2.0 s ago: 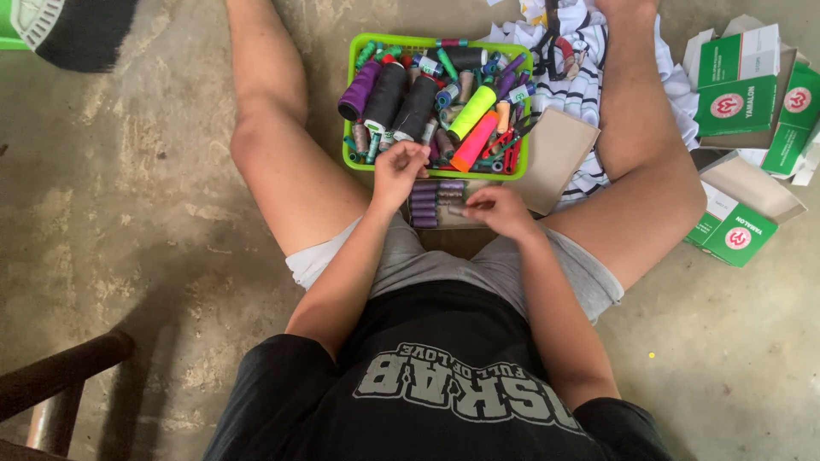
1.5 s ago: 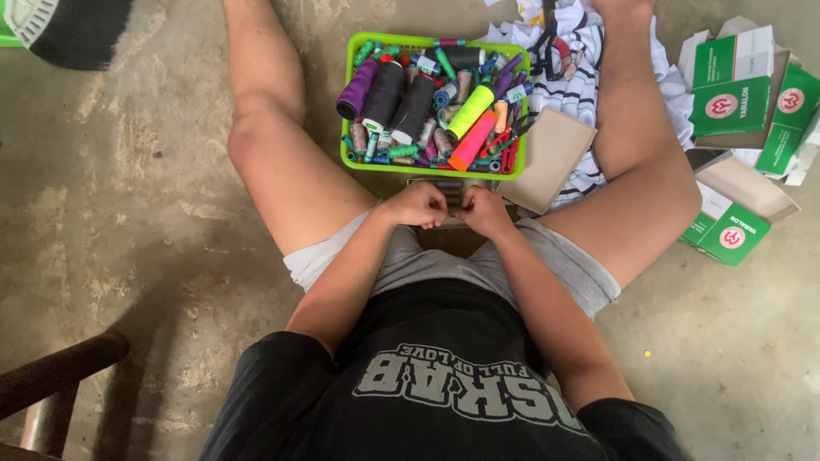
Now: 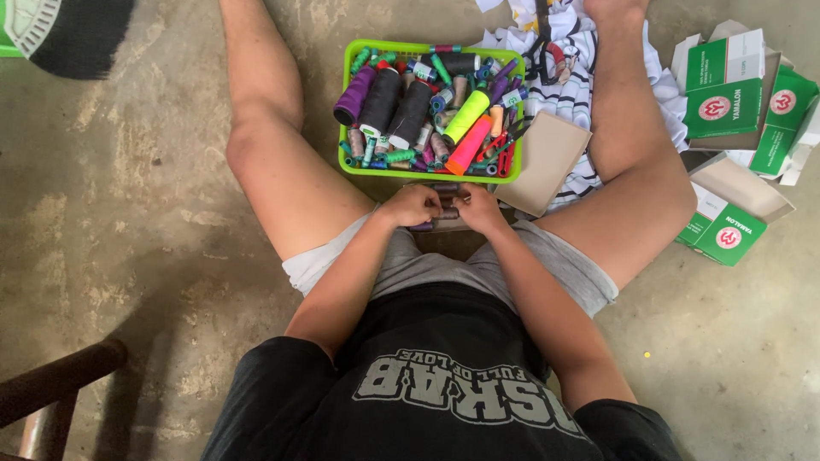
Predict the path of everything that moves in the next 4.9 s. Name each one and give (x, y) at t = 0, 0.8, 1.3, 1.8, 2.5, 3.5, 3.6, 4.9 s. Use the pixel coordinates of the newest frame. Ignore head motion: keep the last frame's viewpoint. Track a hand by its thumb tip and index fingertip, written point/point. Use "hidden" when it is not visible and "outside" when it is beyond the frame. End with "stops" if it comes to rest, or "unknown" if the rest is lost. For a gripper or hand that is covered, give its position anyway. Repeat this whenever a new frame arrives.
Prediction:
red-handled thread snips: (506, 156) (506, 156) (506, 156) (506, 156) (506, 148) (510, 153) (508, 154) (495, 195)
left hand: (439, 211)/(440, 212) (436, 194)/(433, 195) (444, 193)/(446, 197) (428, 161)/(431, 142) (473, 147)/(465, 113) (467, 144)/(468, 121) (467, 144)/(468, 121) (435, 120)/(450, 100)
right hand: (455, 197)/(458, 188) (468, 210)/(473, 200) (453, 206)/(454, 209) (470, 175)/(473, 155) (465, 178)/(477, 152) (505, 150)/(524, 134) (511, 150)/(529, 136) (486, 155)/(495, 147)

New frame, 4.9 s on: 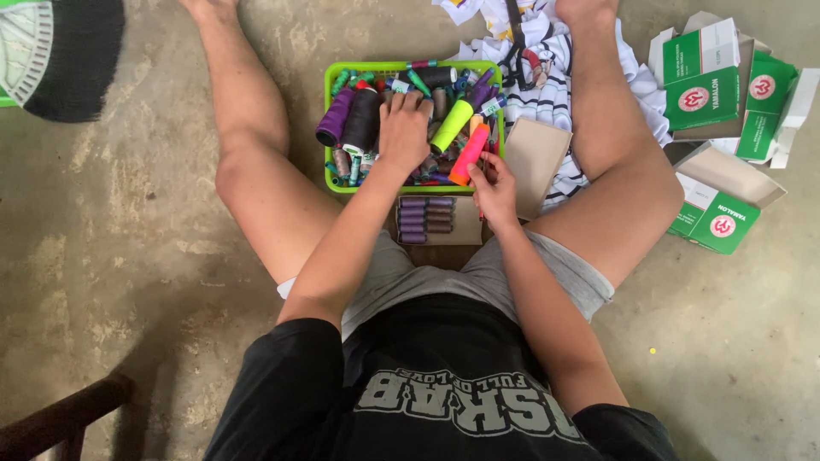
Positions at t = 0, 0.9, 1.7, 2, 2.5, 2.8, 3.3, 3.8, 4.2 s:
large black thread cone: hidden (403, 129) (445, 112) stops
large black thread cone: (361, 120) (361, 120) (361, 120) (387, 133) (412, 100) (422, 103) stops
left hand: (416, 134)/(428, 113) (405, 158)/(396, 126) (434, 132)/(425, 104) (398, 145)/(385, 121) (413, 117)/(402, 97) (394, 129)/(400, 122) (399, 162)/(397, 133) (406, 167)/(400, 136) (404, 147)/(401, 138)

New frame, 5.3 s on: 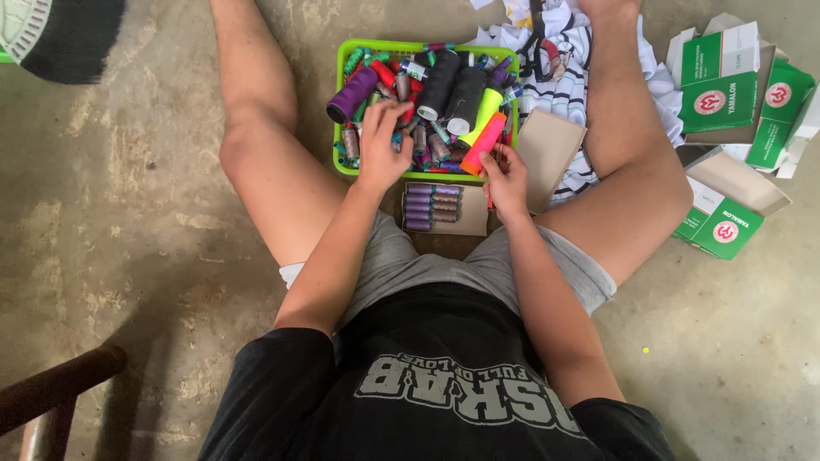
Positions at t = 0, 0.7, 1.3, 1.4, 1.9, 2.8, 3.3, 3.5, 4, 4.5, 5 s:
small magenta thread spool: hidden hidden hidden hidden (405, 133) (428, 148) hidden hidden hidden hidden hidden
left hand: (405, 132)/(414, 106) (437, 162)/(432, 142) (441, 171)/(432, 137) (444, 173)/(435, 140) (417, 133)/(417, 119) (429, 156)/(444, 140) (432, 154)/(438, 155) (440, 161)/(446, 161) (450, 174)/(447, 165) (448, 172)/(447, 166) (442, 154)/(448, 150)

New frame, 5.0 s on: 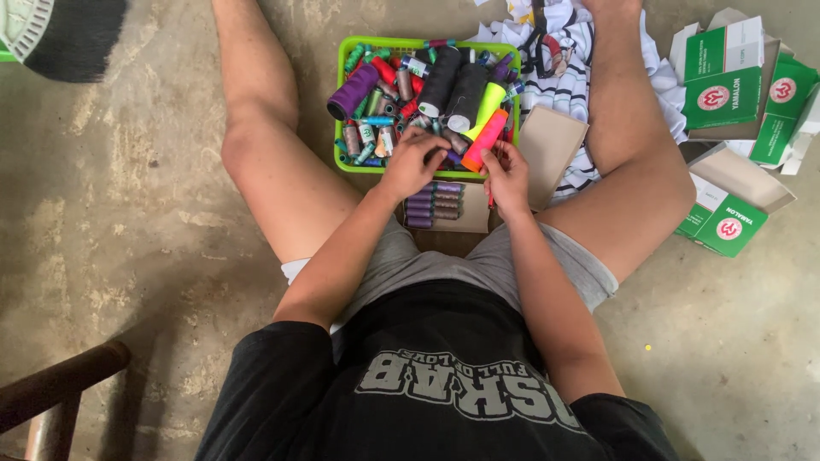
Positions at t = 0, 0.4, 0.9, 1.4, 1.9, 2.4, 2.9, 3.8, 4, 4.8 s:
small magenta thread spool: hidden hidden hidden (427, 145) (426, 128) (425, 136) stops
left hand: (444, 151)/(449, 147) (444, 146)/(445, 148) (438, 143)/(441, 136) (426, 136)/(430, 131) (447, 169)/(436, 152) (443, 176)/(435, 149) (436, 145)/(435, 134) (418, 173)/(407, 156) (406, 158)/(411, 156) (403, 158)/(388, 157)

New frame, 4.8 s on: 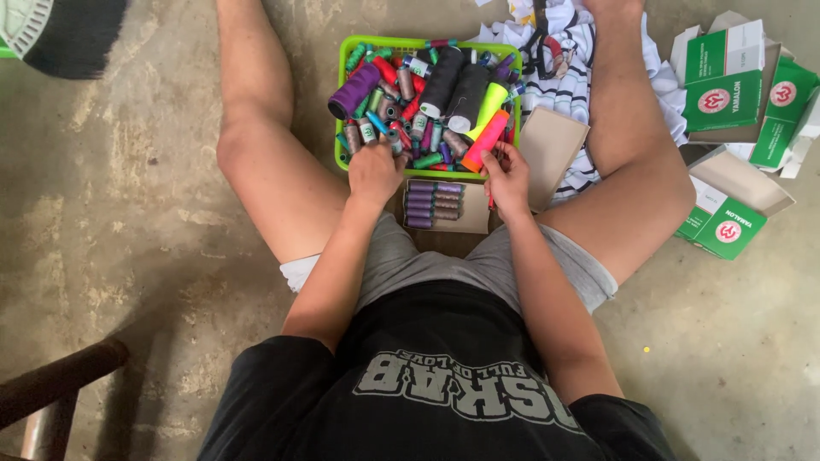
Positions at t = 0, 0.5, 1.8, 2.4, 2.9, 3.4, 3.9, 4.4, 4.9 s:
left hand: (405, 157)/(390, 157) (414, 168)/(394, 161) (410, 138)/(405, 127) (404, 141)/(400, 142) (413, 167)/(404, 124) (424, 155)/(415, 146) (420, 155)/(426, 142) (435, 167)/(427, 157) (429, 168)/(425, 158)

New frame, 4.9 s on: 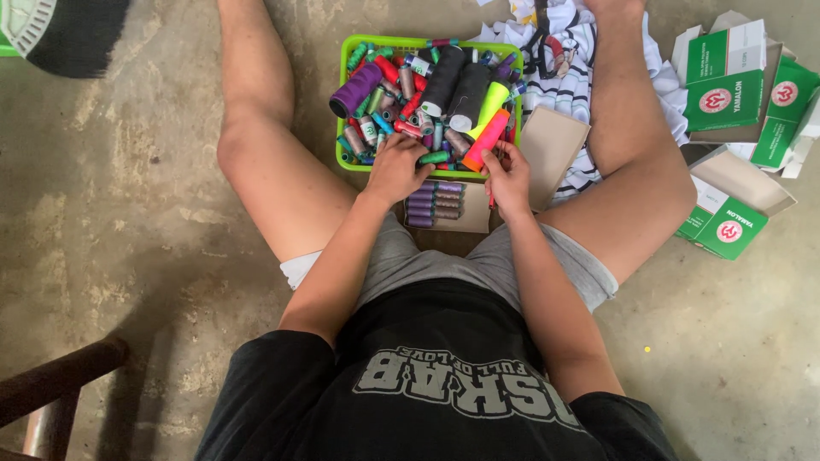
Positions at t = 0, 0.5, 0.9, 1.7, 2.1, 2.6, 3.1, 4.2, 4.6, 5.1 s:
red-handled thread snips: (491, 195) (493, 194) (492, 194) (492, 194) (491, 194) (491, 195) (491, 195) (599, 101) (602, 94) (599, 116)
small green thread spool: (434, 158) (432, 146) (392, 112) (406, 121) (413, 126) stops
left hand: (430, 168)/(426, 158) (431, 158)/(425, 152) (403, 120)/(407, 121) (414, 143)/(418, 136) (435, 157)/(432, 145) (440, 152)/(430, 145) (440, 147)/(431, 139) (445, 139)/(440, 146) (451, 134)/(448, 140) (452, 137)/(447, 142)
right hand: (484, 149)/(492, 142) (484, 149)/(492, 142) (485, 150)/(492, 142) (485, 150)/(492, 142) (485, 150)/(492, 142) (484, 150)/(491, 142) (487, 150)/(492, 143) (600, 88)/(600, 95) (595, 91)/(596, 95) (601, 93)/(589, 102)

